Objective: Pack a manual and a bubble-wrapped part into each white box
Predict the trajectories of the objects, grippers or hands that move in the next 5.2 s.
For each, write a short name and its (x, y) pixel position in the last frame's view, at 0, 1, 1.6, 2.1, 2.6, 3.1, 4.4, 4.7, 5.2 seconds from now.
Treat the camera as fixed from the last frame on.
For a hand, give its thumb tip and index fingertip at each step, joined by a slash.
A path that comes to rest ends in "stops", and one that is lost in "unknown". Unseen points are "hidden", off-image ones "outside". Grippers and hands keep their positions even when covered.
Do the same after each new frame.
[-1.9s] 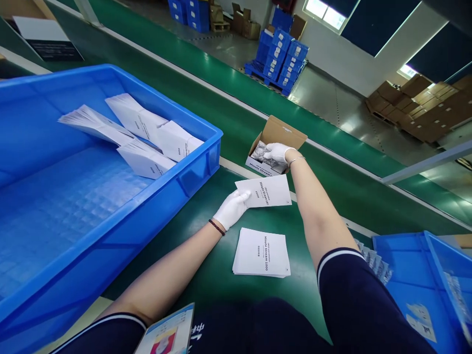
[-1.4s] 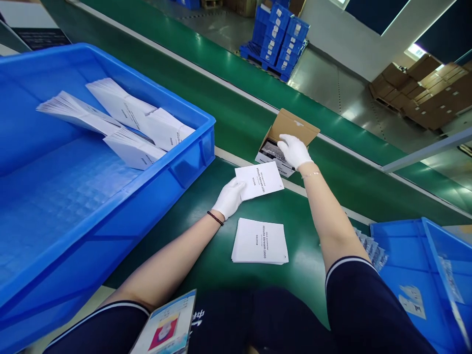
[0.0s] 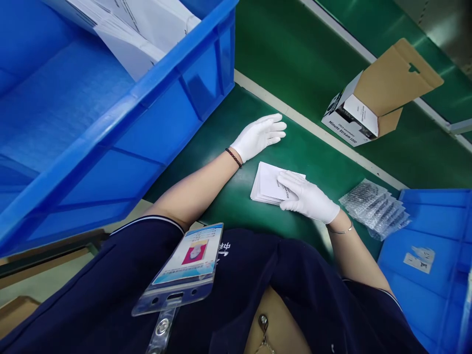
white paper manual: (281, 184) (296, 127) (293, 127) (294, 124) (277, 99) (283, 102) (295, 128) (284, 128) (286, 132)
bubble-wrapped part: (359, 199) (360, 199) (338, 179) (336, 170) (348, 169) (344, 170) (338, 166) (342, 165) (322, 124)
left hand: (274, 116)/(281, 115) (282, 131)/(287, 116) (278, 132)/(283, 119) (279, 129)/(282, 118) (265, 109)/(270, 99) (274, 124)/(274, 109) (281, 129)/(280, 119) (277, 122)/(275, 119) (275, 123)/(278, 119)
right hand: (278, 205)/(273, 177) (361, 196)/(375, 204) (333, 186)/(347, 172) (332, 174)/(333, 164) (355, 165)/(344, 162) (343, 168)/(338, 161) (326, 178)/(324, 174) (332, 169)/(331, 167) (325, 130)/(328, 120)

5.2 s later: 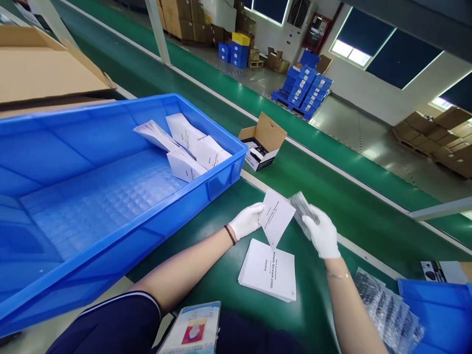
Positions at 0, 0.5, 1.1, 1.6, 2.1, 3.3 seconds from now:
white paper manual: (275, 216) (272, 217) (274, 195) (292, 164) (296, 176) (296, 176)
white paper manual: (269, 269) (269, 269) (269, 269) (269, 269) (269, 269) (279, 223)
bubble-wrapped part: (303, 209) (261, 146) (274, 162) (284, 171) hidden hidden
left hand: (267, 208)/(269, 206) (264, 206)/(266, 203) (260, 199)/(260, 194) (256, 196)/(256, 190) (258, 197)/(261, 192) unknown
right hand: (305, 216)/(307, 207) (266, 144)/(263, 142) (277, 163)/(273, 156) (290, 170)/(288, 162) (267, 234)/(267, 209) (284, 243)/(287, 227)

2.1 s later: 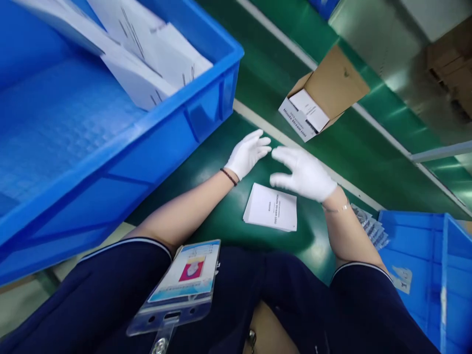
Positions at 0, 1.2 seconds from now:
white paper manual: (272, 207) (283, 169)
right hand: (269, 180)/(269, 153) (287, 188)/(291, 173)

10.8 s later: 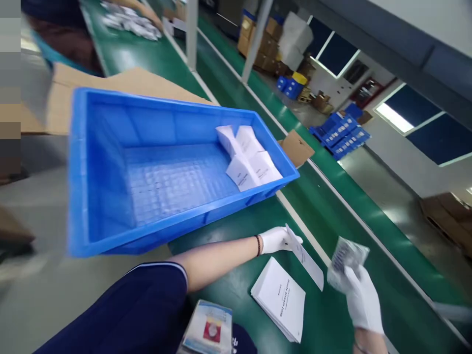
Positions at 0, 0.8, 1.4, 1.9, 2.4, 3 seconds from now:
white paper manual: (305, 258) (305, 256) (305, 250) (309, 224) (316, 221) (323, 217)
bubble-wrapped part: (347, 263) (309, 173) (294, 180) (312, 195) hidden hidden
left hand: (294, 243)/(296, 239) (295, 242)/(295, 239) (295, 236)/(294, 234) (296, 224)/(297, 220) (294, 226)/(297, 225) (291, 224)/(296, 225)
right hand: (347, 260)/(344, 256) (323, 175)/(319, 171) (301, 183)/(299, 183) (310, 238)/(302, 227) unknown

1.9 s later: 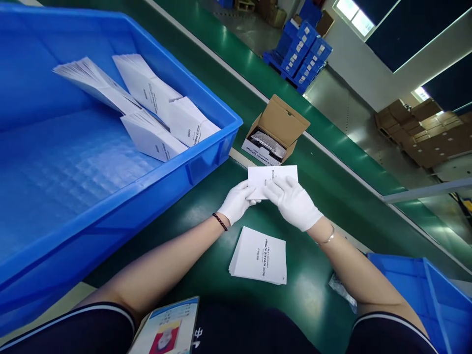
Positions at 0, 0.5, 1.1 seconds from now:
white paper manual: (272, 181) (279, 174) (287, 166)

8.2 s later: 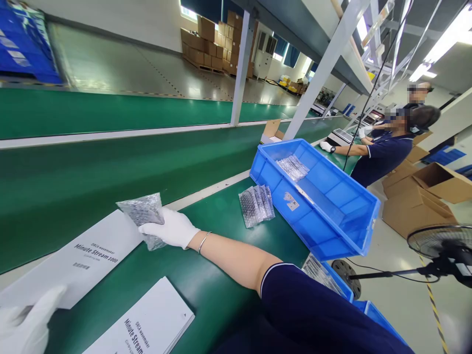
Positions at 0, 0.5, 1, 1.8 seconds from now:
bubble-wrapped part: (145, 217) (148, 221) (155, 219) (156, 216)

